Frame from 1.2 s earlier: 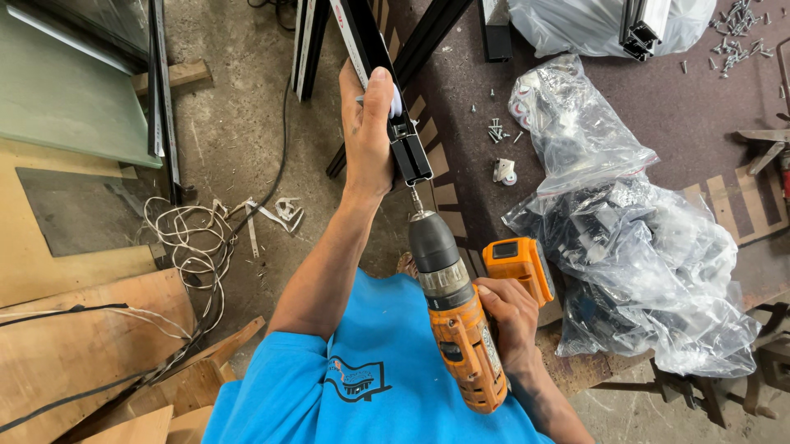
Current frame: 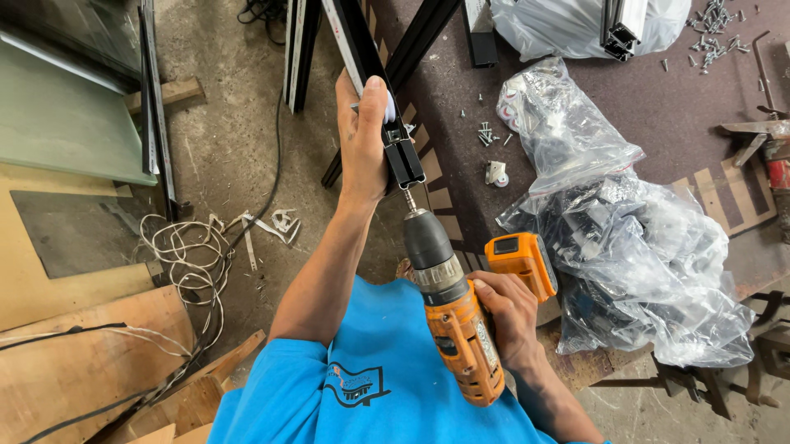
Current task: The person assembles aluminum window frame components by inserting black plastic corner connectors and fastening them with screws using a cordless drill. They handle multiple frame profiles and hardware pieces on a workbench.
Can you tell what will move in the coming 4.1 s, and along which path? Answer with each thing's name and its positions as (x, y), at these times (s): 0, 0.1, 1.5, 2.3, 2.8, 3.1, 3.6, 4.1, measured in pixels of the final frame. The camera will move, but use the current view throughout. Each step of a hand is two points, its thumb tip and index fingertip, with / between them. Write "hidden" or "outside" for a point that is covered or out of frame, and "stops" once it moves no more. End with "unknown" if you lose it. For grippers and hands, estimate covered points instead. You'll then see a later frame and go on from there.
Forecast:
orange cordless drill: (460, 311) (455, 310) (448, 309) stops
L-shaped aluminum frame assembly with white film: (363, 62) (362, 60) (362, 53) (364, 47) (364, 45) (365, 45) (360, 41) (351, 37)
right hand: (459, 308)/(477, 283) (458, 308)/(477, 284) (452, 304)/(470, 279) (448, 305)/(469, 280) (450, 303)/(468, 279) (448, 302)/(467, 278) stops

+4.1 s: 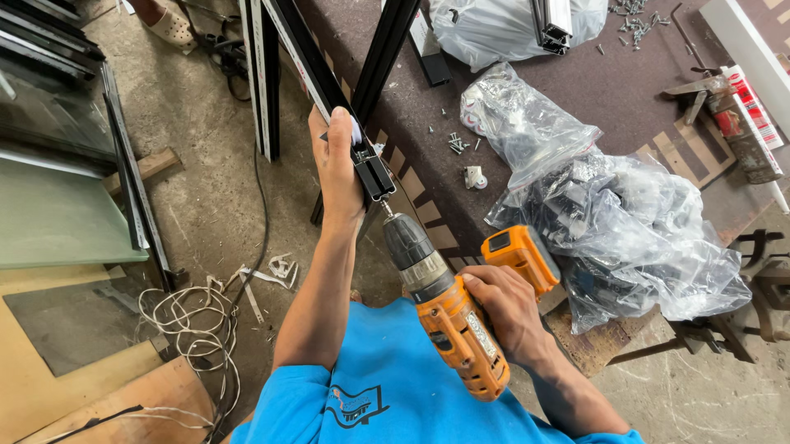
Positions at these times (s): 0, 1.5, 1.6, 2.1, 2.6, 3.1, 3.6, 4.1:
orange cordless drill: (453, 310) (450, 305) (452, 310) (446, 309) (457, 312) (632, 215) (675, 95) (636, 115)
L-shaped aluminum frame assembly with white film: (316, 84) (305, 60) (302, 60) (288, 54) (282, 59) (256, 54) (268, 101) (309, 137)
left hand: (336, 114)/(341, 95) (332, 98)/(337, 78) (330, 102)/(341, 87) (322, 103)/(338, 99) (321, 107)/(335, 106) (277, 101)/(302, 95) (287, 134)/(308, 116) (285, 190)/(319, 195)
right hand: (457, 309)/(463, 279) (464, 300)/(468, 272) (465, 300)/(466, 274) (464, 300)/(459, 279) (468, 305)/(463, 283) (614, 225)/(644, 196) (661, 77)/(718, 58) (649, 131)/(698, 121)

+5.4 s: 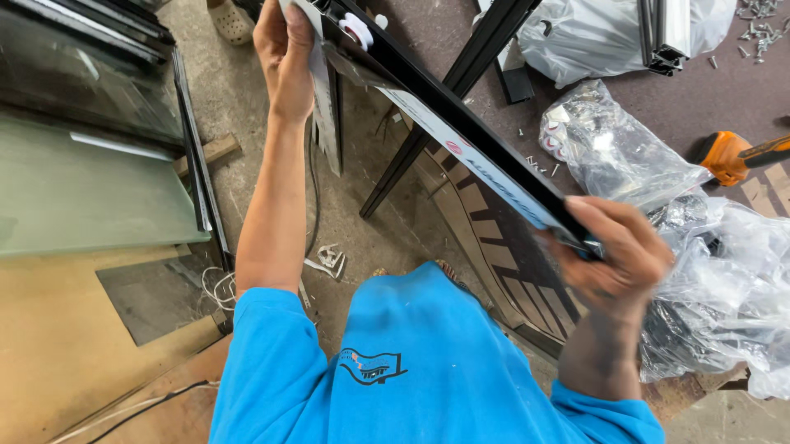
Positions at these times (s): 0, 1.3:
L-shaped aluminum frame assembly with white film: (457, 136) (424, 46)
long black aluminum profile: (459, 80) (481, 31)
left hand: (294, 16)/(314, 2) (527, 189)/(544, 117)
right hand: (541, 228)/(575, 202) (470, 54)/outside

